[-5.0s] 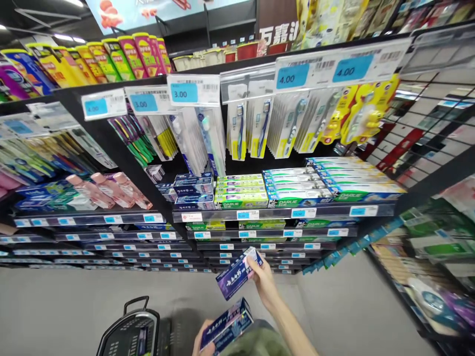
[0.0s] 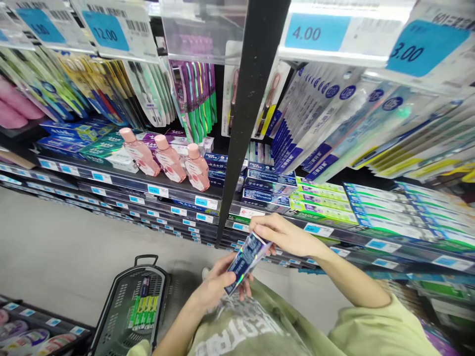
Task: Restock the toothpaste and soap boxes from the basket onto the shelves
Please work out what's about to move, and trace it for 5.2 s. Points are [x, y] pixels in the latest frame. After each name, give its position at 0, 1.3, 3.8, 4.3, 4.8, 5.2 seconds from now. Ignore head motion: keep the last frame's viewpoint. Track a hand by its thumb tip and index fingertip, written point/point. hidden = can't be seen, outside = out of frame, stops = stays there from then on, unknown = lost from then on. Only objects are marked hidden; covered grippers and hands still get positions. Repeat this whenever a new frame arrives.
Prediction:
dark blue and purple toothpaste box: [246, 262] [242, 163] hidden hidden hidden hidden
left hand: [233, 274]/[247, 263] [209, 260]/[215, 261] [199, 315]/[203, 306] outside outside outside
right hand: [251, 230]/[259, 241] [258, 168]/[259, 156] unknown

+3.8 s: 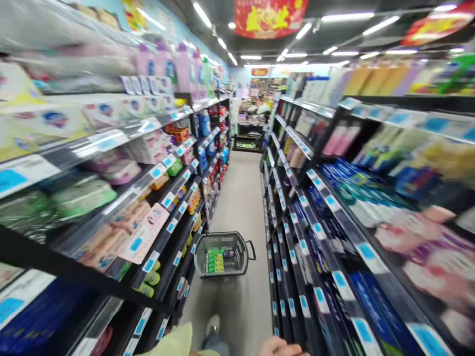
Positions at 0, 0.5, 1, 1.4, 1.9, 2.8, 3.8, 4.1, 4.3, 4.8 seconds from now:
dark blue and purple toothpaste box: [229, 253] [229, 253] [229, 253] [229, 253] [229, 253] [233, 259] [242, 224] [246, 231] [258, 249] [283, 287]
left hand: [285, 335]/[292, 340] [192, 252]/[193, 249] [212, 253]/[212, 252] [216, 250]/[217, 250] [219, 271]/[219, 271] [216, 279]/[210, 275] [238, 215]/[240, 218] [245, 225]/[247, 226] [255, 240]/[261, 240] [280, 272]/[293, 270]

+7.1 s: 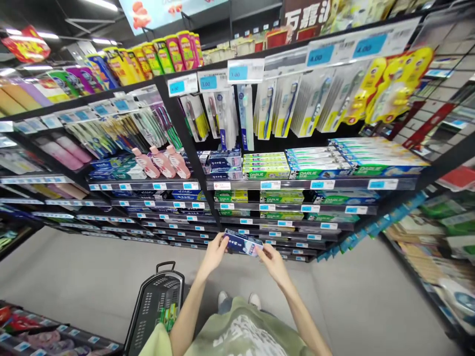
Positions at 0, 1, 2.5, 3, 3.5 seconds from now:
dark blue and purple toothpaste box: [243, 244] [223, 162] hidden hidden hidden
left hand: [228, 238]/[230, 238] [209, 175]/[206, 164] [201, 323]/[202, 327] [164, 336]/[165, 341] unknown
right hand: [256, 248]/[255, 253] [240, 168]/[237, 163] [206, 321]/[199, 319] [208, 298]/[216, 300] [183, 280]/[186, 278]

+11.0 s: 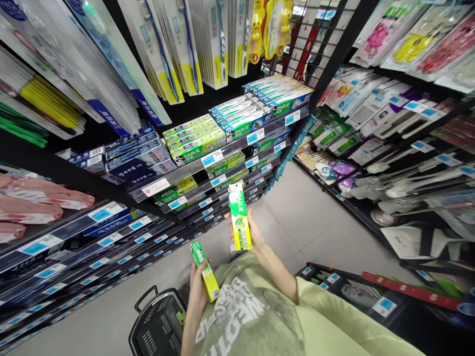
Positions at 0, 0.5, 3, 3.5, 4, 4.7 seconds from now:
green and yellow Darlie toothpaste box: [239, 217] [239, 215] hidden hidden hidden [179, 195]
green and yellow Darlie toothpaste box: [205, 270] [206, 270] [190, 311] [189, 314] [182, 307] [177, 284]
left hand: [207, 258]/[204, 259] [207, 258]/[204, 260] [182, 301]/[187, 299] [181, 302]/[185, 302] [176, 296]/[179, 295] [169, 290]/[170, 277]

